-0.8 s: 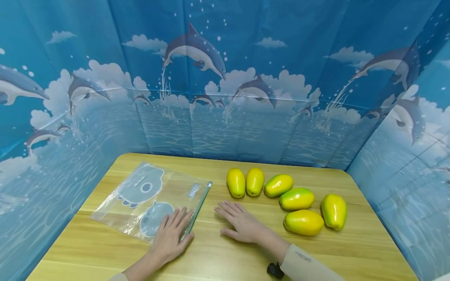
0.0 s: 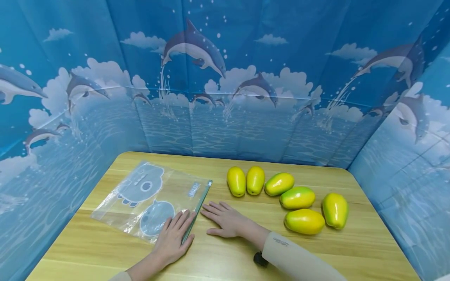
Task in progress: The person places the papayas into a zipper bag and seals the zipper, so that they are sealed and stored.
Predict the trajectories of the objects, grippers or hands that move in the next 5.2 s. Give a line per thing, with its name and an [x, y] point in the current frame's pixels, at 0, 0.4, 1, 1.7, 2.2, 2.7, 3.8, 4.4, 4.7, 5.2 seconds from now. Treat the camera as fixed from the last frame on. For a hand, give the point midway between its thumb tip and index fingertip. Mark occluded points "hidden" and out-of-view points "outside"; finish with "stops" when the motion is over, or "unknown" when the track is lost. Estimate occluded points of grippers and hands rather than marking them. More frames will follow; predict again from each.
left hand: [201, 223] [201, 223] [199, 223] [197, 227] [198, 229] [196, 226] [190, 217] [188, 214] [186, 215] [185, 216]

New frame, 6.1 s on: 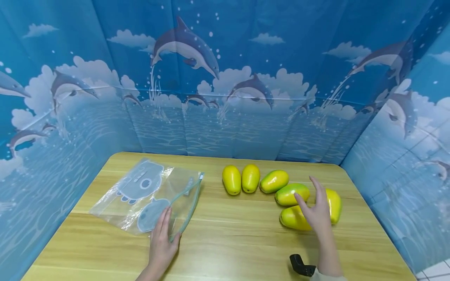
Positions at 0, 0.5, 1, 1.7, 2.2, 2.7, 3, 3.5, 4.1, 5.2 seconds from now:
yellow-green papaya: [333, 205] [333, 205] [328, 204] [330, 206] [330, 206] [333, 198] [320, 187] [270, 184] [219, 200] [192, 201]
right hand: [309, 185] [338, 195] [338, 203] [340, 207] [343, 209] [346, 202] [332, 192] [283, 189] [232, 203] [202, 201]

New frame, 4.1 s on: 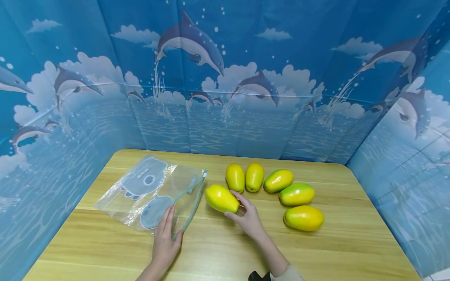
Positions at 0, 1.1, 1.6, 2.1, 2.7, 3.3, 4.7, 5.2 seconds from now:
yellow-green papaya: [222, 199] [195, 199] [190, 198] [186, 195] [181, 193] [180, 187] stops
right hand: [235, 202] [205, 199] [202, 200] [203, 199] [198, 197] [195, 192] [276, 183] [321, 195]

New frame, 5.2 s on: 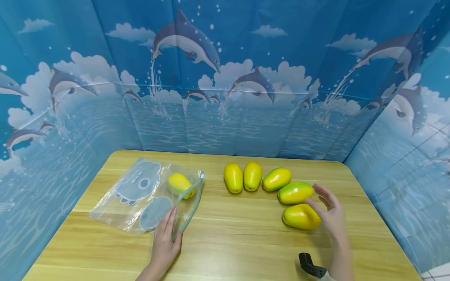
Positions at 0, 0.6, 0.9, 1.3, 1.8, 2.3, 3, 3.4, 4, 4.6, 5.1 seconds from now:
orange-yellow papaya: [301, 217] [301, 217] [302, 216] [303, 216] [301, 215] [291, 210] [249, 201] [228, 203] [201, 209] [189, 208] [180, 206]
right hand: [318, 192] [325, 207] [321, 212] [320, 213] [319, 214] [309, 209] [265, 201] [244, 202] [215, 207] [202, 207] [195, 206]

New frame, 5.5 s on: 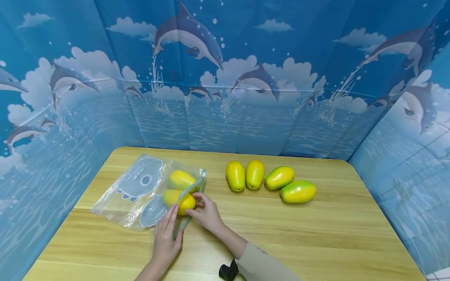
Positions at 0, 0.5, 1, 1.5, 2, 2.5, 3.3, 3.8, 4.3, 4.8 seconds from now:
right hand: [196, 203] [192, 200] [192, 200] [215, 190] [261, 170] [303, 169] [312, 185] [312, 188] [312, 192] [312, 194]

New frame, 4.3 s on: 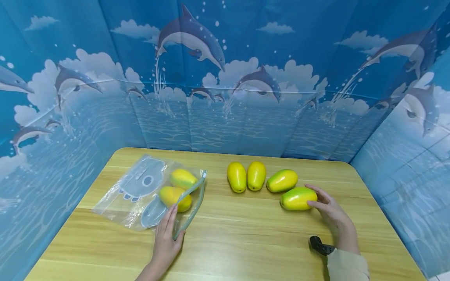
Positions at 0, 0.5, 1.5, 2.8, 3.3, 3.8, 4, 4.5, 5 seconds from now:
green and yellow papaya: [299, 199] [297, 200] [252, 198] [204, 204] [196, 204] [186, 204] [183, 204] [178, 203] [172, 202]
right hand: [313, 193] [313, 196] [270, 198] [220, 204] [211, 203] [200, 202] [198, 202] [196, 203] [192, 205]

